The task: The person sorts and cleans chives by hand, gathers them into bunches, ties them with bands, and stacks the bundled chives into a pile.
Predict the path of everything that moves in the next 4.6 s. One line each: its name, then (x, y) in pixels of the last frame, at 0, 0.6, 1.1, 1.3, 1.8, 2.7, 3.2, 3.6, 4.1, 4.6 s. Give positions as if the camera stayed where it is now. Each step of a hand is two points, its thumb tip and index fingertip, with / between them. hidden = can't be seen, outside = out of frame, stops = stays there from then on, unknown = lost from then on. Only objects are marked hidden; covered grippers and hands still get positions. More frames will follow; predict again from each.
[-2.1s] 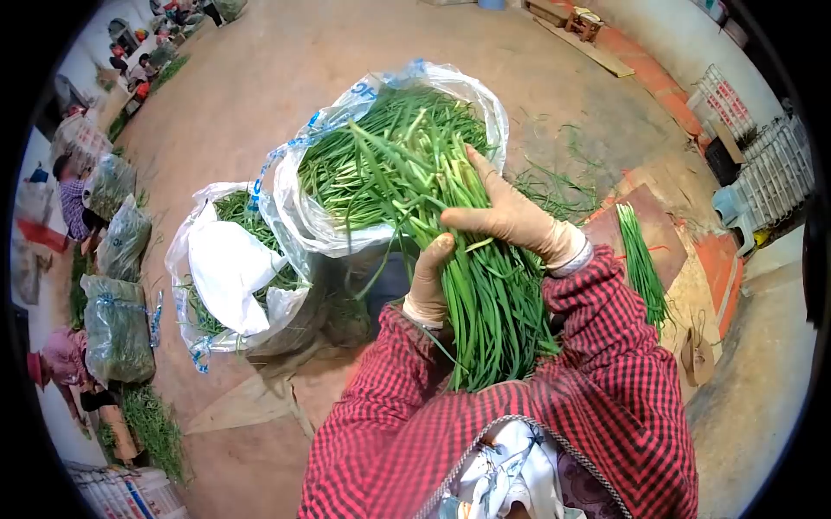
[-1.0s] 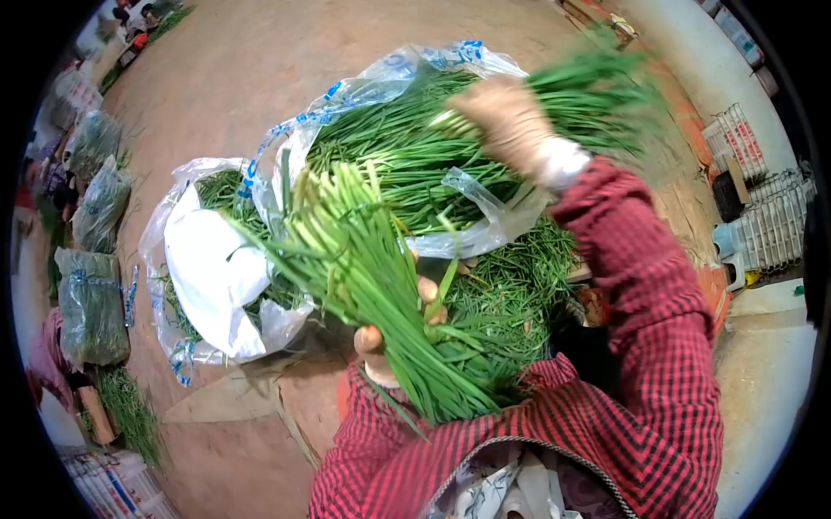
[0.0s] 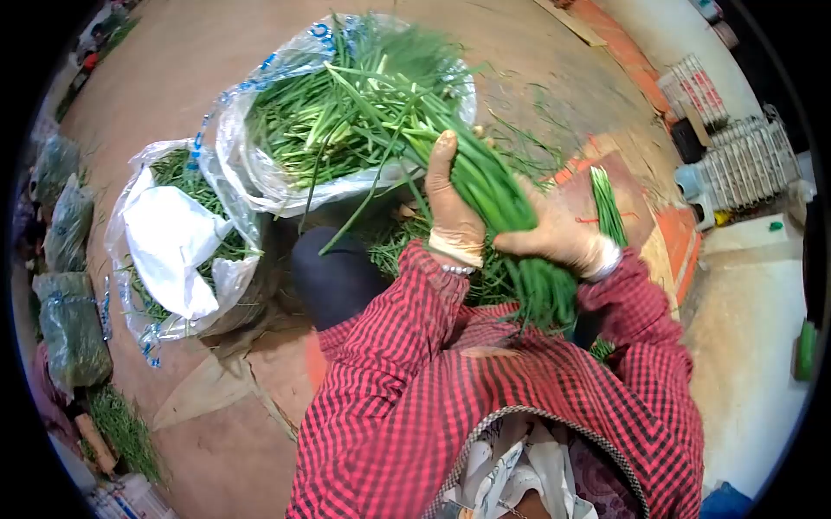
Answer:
large bunch of chives: (480, 188) (508, 232) (523, 215) (514, 223) (522, 200) (536, 232) (455, 277) (419, 309) (424, 300) (404, 290)
left hand: (443, 138)/(473, 132) (509, 213)/(546, 221) (540, 205)/(586, 222) (527, 209)/(570, 219) (538, 221)/(568, 236) (544, 285)/(548, 282) (450, 369)/(453, 350) (419, 391)/(424, 369) (432, 384)/(435, 364) (400, 380)/(407, 353)
right hand: (499, 245)/(493, 171) (528, 247)/(518, 191) (573, 238)/(556, 206) (558, 237)/(532, 187) (563, 210)/(551, 193) (557, 254)/(530, 250) (517, 206)/(504, 209) (581, 176)/(567, 183) (478, 260)/(463, 246) (528, 249)/(524, 222)

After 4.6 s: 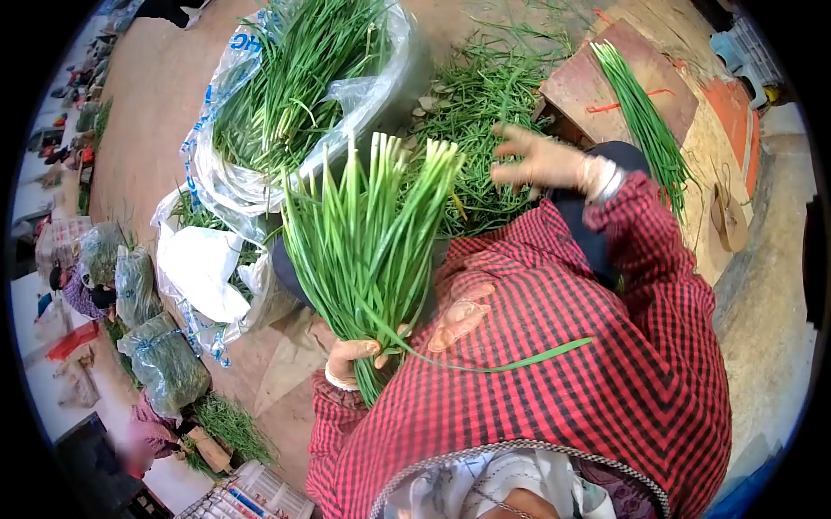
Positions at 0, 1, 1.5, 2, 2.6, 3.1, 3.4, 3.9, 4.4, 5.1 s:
large bunch of chives: (367, 253) (389, 252) (394, 242) (385, 229) (365, 240) (371, 264) (375, 263) (388, 281) (392, 281) (406, 274)
left hand: (373, 344)/(388, 313) (402, 345)/(403, 317) (398, 331)/(399, 308) (379, 321)/(378, 292) (321, 317)/(313, 253) (329, 334)/(326, 278) (330, 338)/(335, 284) (330, 341)/(341, 293) (334, 342)/(344, 300) (343, 331)/(346, 294)
right hand: (498, 170)/(498, 135) (391, 125)/(396, 136) (401, 188)/(398, 164) (421, 165)/(419, 174) (486, 117)/(496, 95) (434, 200)/(423, 188) (464, 171)/(443, 158) (387, 219)/(360, 174) (474, 105)/(477, 94) (463, 185)/(463, 181)

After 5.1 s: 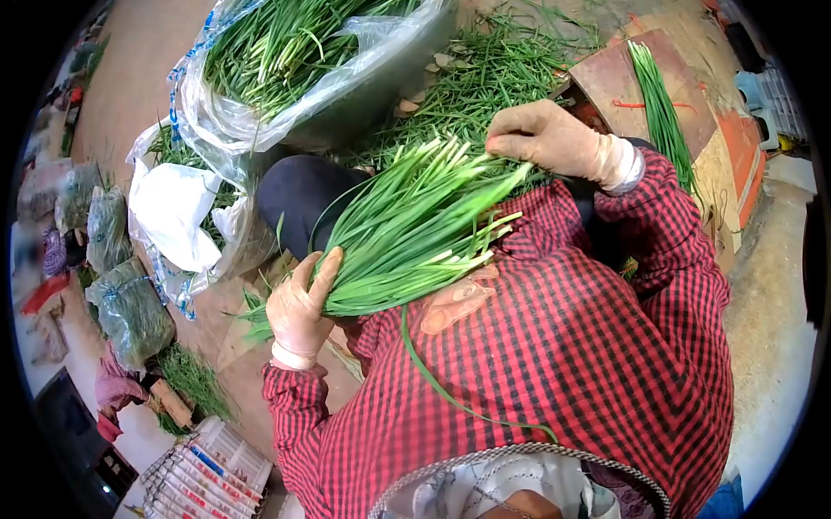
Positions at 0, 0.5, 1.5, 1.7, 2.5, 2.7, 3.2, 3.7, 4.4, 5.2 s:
large bunch of chives: (405, 236) (390, 217) (371, 209) (368, 194) (386, 109) (500, 37) (628, 67) (577, 111) (540, 116) (520, 134)
left hand: (325, 293)/(336, 251) (326, 292)/(329, 241) (361, 312)/(355, 287) (359, 299)/(358, 280) (416, 215)/(406, 185) (481, 153)/(448, 89) (501, 132)/(524, 132) (306, 72)/(344, 41) (484, 100)/(481, 69) (500, 121)/(494, 102)
right hand: (492, 147)/(489, 144) (457, 207)/(453, 206) (510, 88)/(505, 100) (530, 82)/(515, 65) (493, 176)/(443, 132) (510, 90)/(463, 68) (634, 116)/(604, 81) (602, 200)/(575, 139) (546, 198)/(527, 128) (529, 202)/(508, 130)

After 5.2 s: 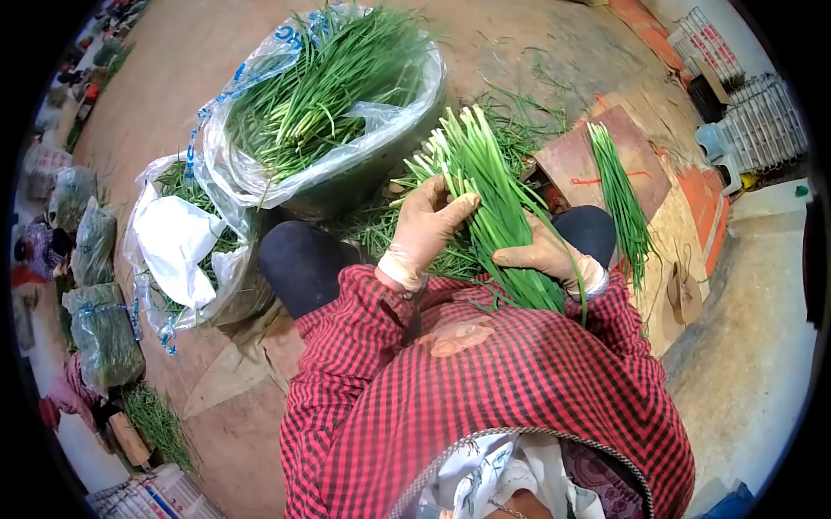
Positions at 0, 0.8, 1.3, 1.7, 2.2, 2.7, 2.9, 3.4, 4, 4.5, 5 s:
large bunch of chives: (491, 208) (487, 209) (472, 213) (452, 216) (461, 230) (472, 257) (469, 258) (484, 269) (347, 232) (367, 222) (359, 227)
left hand: (476, 197)/(472, 183) (407, 201)/(425, 203) (386, 185)/(429, 175) (404, 178)/(434, 162) (401, 182)/(438, 142) (433, 194)/(446, 164) (435, 211)/(456, 171) (435, 215)/(446, 174) (195, 235)/(180, 190) (196, 248)/(189, 219) (200, 259)/(191, 231)
right hand: (497, 259)/(482, 206) (500, 246)/(494, 205) (497, 260)/(491, 210) (480, 287)/(492, 207) (476, 222)/(468, 153) (411, 179)/(403, 147) (380, 167)/(376, 164) (402, 241)/(395, 182) (535, 185)/(529, 171) (489, 172)/(484, 185) (435, 205)/(430, 206)

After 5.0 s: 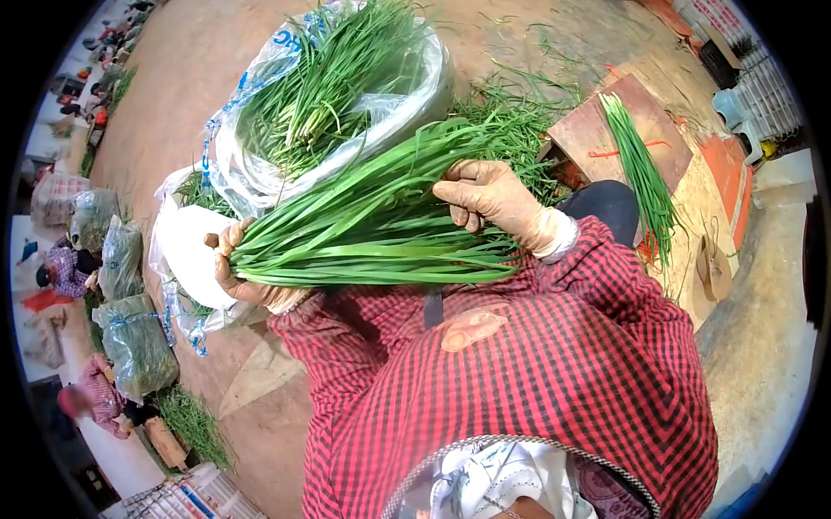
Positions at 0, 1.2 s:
large bunch of chives: (370, 218) (466, 149)
left hand: (217, 262)/(207, 237) (487, 107)/(405, 31)
right hand: (438, 189)/(436, 191) (446, 201)/(442, 98)

